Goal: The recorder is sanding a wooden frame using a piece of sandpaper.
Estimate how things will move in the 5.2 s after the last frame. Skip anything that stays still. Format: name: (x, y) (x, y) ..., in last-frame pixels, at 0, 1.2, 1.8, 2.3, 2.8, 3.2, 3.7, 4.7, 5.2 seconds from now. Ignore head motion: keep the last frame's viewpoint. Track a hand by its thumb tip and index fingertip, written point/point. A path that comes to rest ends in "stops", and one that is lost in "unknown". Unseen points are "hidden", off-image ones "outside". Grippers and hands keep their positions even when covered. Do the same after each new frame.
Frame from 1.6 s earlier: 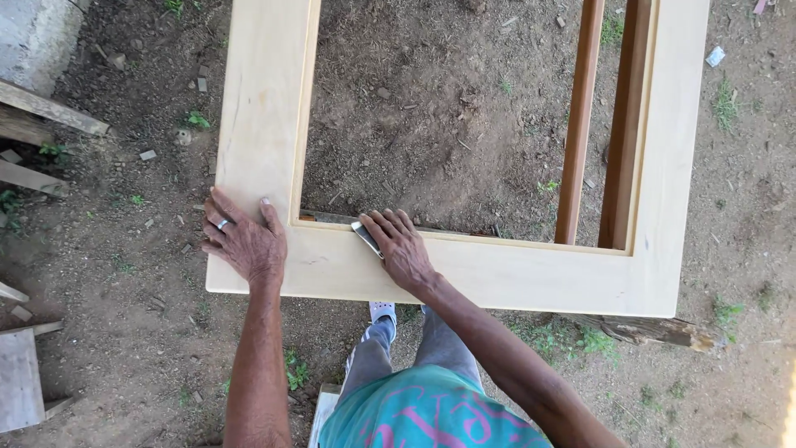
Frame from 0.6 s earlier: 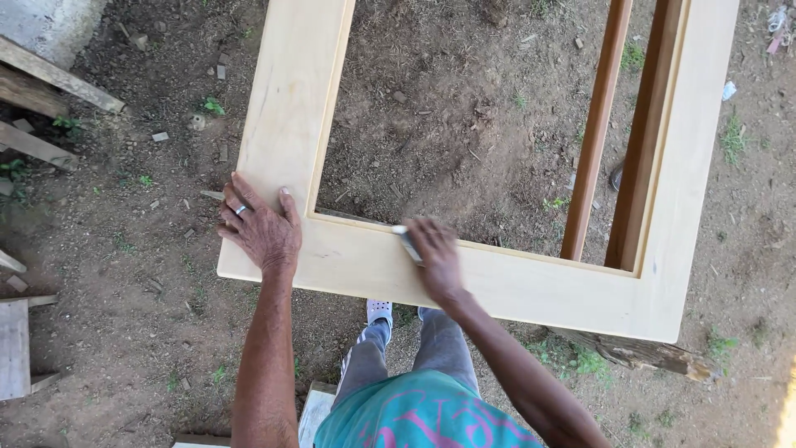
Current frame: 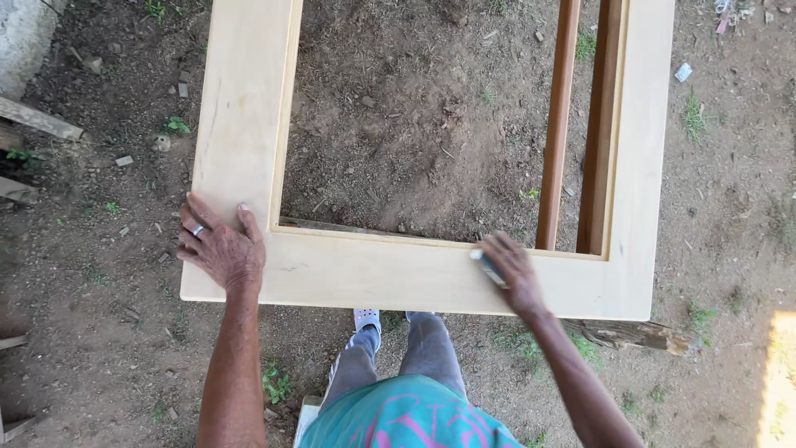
folded gray sandpaper: (490, 268) (366, 254) (291, 257) (425, 268) (298, 256) (428, 278) (309, 260) (364, 212) (334, 214)
left hand: (244, 209)/(187, 199) (241, 213)/(199, 199) (242, 215)/(202, 201) (245, 214)/(201, 199) (240, 214)/(202, 201) (241, 215)/(203, 201) (236, 216)/(203, 200) (235, 211)/(199, 196) (235, 213)/(196, 197)
right hand: (488, 275)/(480, 243) (387, 261)/(351, 234) (316, 264)/(275, 237) (435, 274)/(407, 245) (321, 261)/(285, 236) (438, 286)/(407, 255) (332, 254)/(294, 238) (370, 218)/(380, 222) (332, 226)/(341, 215)

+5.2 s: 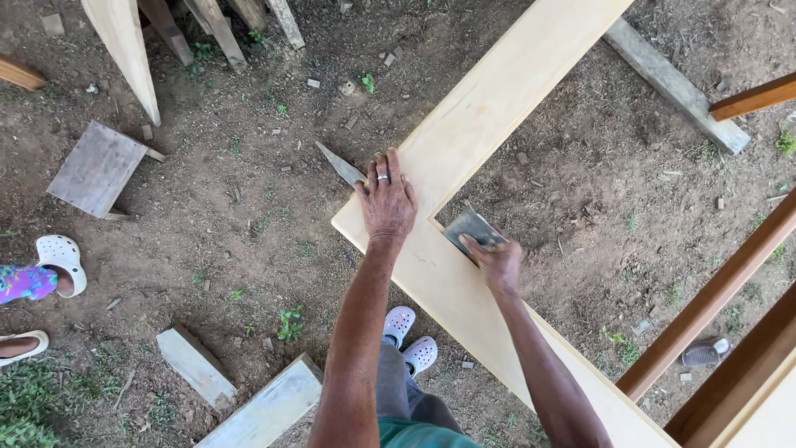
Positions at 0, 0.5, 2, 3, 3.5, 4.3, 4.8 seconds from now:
folded gray sandpaper: (473, 233) (452, 219) (454, 210) (469, 220) (470, 229) (479, 243) (483, 238)
left hand: (405, 180)/(388, 149) (407, 179)/(390, 147) (411, 186)/(392, 154) (415, 198)/(400, 162) (411, 192)/(402, 160) (403, 186)/(391, 162) (401, 178)/(390, 157)
right hand: (465, 242)/(476, 237) (442, 229)/(456, 219) (446, 218)/(452, 202) (463, 220)/(468, 207) (461, 236)/(471, 226) (467, 246)/(479, 238) (469, 238)/(482, 227)

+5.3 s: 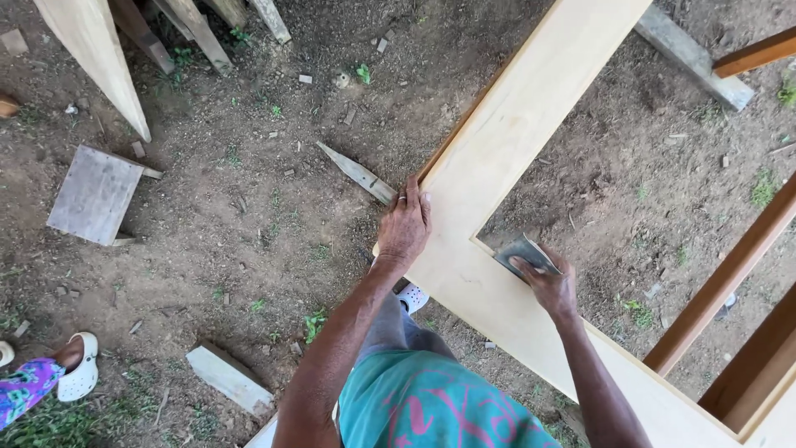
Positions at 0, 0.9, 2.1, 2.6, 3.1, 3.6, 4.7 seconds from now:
folded gray sandpaper: (524, 256) (510, 247) (494, 252) (562, 206) (442, 269) (600, 357) (413, 250)
right hand: (509, 260)/(521, 243) (495, 251)/(506, 233) (488, 239)/(495, 232) (546, 217)/(547, 214) (438, 286)/(465, 242) (590, 350)/(623, 349) (413, 256)/(448, 229)

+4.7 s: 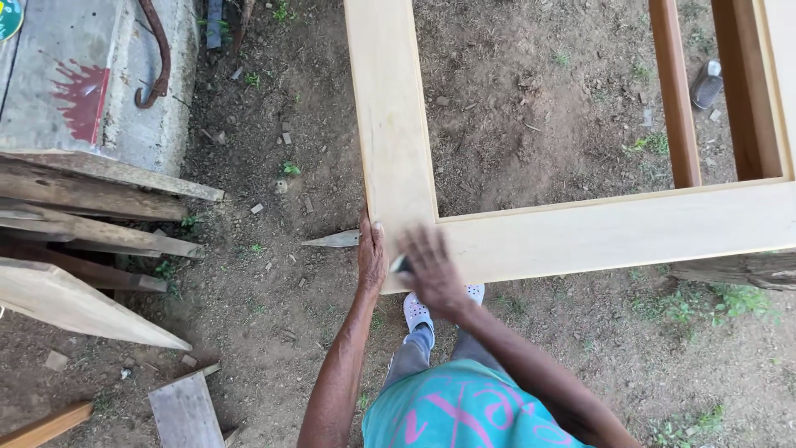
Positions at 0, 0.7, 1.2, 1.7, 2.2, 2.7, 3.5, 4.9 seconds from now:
folded gray sandpaper: (403, 266) (524, 238) (403, 270) (396, 251) (606, 237) (439, 275) (450, 265) (646, 196)
left hand: (375, 223)/(364, 203) (374, 235)/(387, 230) (363, 375)/(346, 381) (374, 315)/(372, 317) (415, 207)/(386, 188) (409, 205)/(382, 182) (416, 206)/(389, 184) (408, 198)/(388, 182)
right hand: (408, 270)/(412, 231) (511, 244)/(540, 214) (400, 293)/(383, 267) (390, 257)/(389, 228) (593, 234)/(612, 210) (435, 284)/(436, 247) (447, 273)/(457, 234) (630, 197)/(651, 167)

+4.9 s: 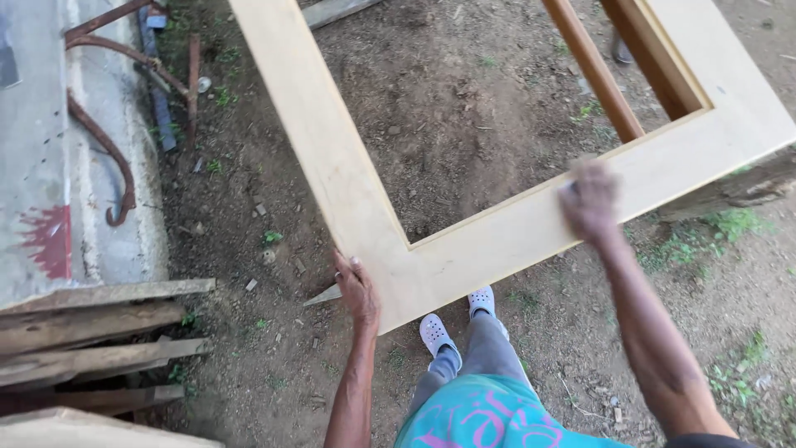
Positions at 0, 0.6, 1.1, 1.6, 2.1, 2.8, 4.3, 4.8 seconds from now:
folded gray sandpaper: (573, 192) (405, 297) (600, 208) (440, 310) (520, 240) (598, 214) (390, 294) (359, 242)
left hand: (355, 257)/(334, 247) (361, 255)/(339, 245) (362, 257)/(340, 247) (359, 259)/(340, 247) (358, 260)/(340, 248) (350, 261)/(344, 245) (332, 395)/(330, 389) outside
right hand: (560, 196)/(569, 165) (407, 297)/(399, 259) (580, 206)/(611, 180) (439, 313)/(427, 277) (513, 245)/(529, 213) (579, 212)/(605, 185) (384, 299)/(379, 259) (357, 243)/(359, 207)

